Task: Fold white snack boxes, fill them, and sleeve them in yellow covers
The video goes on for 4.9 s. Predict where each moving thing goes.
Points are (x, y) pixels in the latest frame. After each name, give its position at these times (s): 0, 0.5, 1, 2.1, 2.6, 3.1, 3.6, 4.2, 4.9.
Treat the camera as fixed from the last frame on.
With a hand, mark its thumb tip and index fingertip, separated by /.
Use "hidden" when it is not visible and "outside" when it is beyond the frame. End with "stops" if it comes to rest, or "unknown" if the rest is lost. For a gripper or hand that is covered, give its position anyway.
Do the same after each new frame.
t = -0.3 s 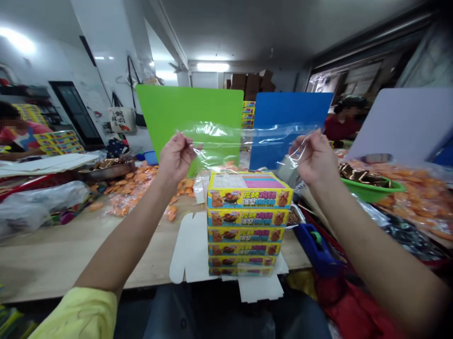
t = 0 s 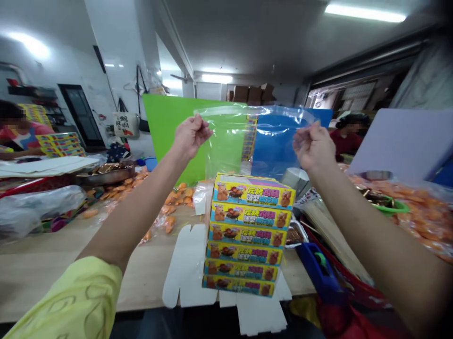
stack of six yellow snack boxes: (248, 235) (242, 190) (248, 276) stops
clear plastic bag: (250, 193) (243, 176) (251, 271) (253, 301) (251, 308) (253, 303) (246, 313) (247, 308) (245, 283)
left hand: (200, 116)/(202, 123) (193, 146)/(190, 153) (189, 320)/(190, 331) outside outside outside outside outside (197, 296)/(190, 299)
right hand: (316, 123)/(311, 131) (310, 148)/(306, 155) (341, 305)/(335, 303) outside outside outside unknown

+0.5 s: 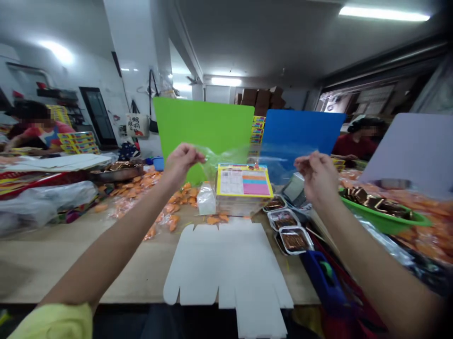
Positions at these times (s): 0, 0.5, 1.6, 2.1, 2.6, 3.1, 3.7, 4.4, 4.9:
stack of six yellow snack boxes: (244, 190) (247, 277) (247, 277) (247, 277) (247, 277) (247, 277) (247, 277) (247, 277) (244, 267)
clear plastic bag: (246, 177) (251, 273) (252, 303) (250, 310) (252, 305) (244, 315) (246, 310) (245, 284) (244, 273)
left hand: (197, 145)/(194, 152) (186, 316)/(187, 327) outside outside outside outside outside (195, 293)/(189, 295) (209, 286)/(205, 281)
right hand: (316, 149)/(312, 157) (345, 316)/(338, 312) outside outside outside unknown

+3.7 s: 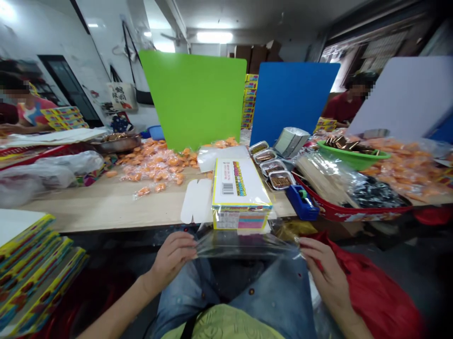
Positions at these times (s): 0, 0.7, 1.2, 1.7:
clear plastic bag: (241, 209) (240, 198) stops
left hand: (195, 258)/(195, 256) (205, 195)/(201, 200) (214, 202)/(211, 204) (204, 212)/(198, 205)
right hand: (305, 256)/(299, 251) (284, 199)/(285, 201) (268, 204)/(270, 205) (277, 217)/(282, 216)

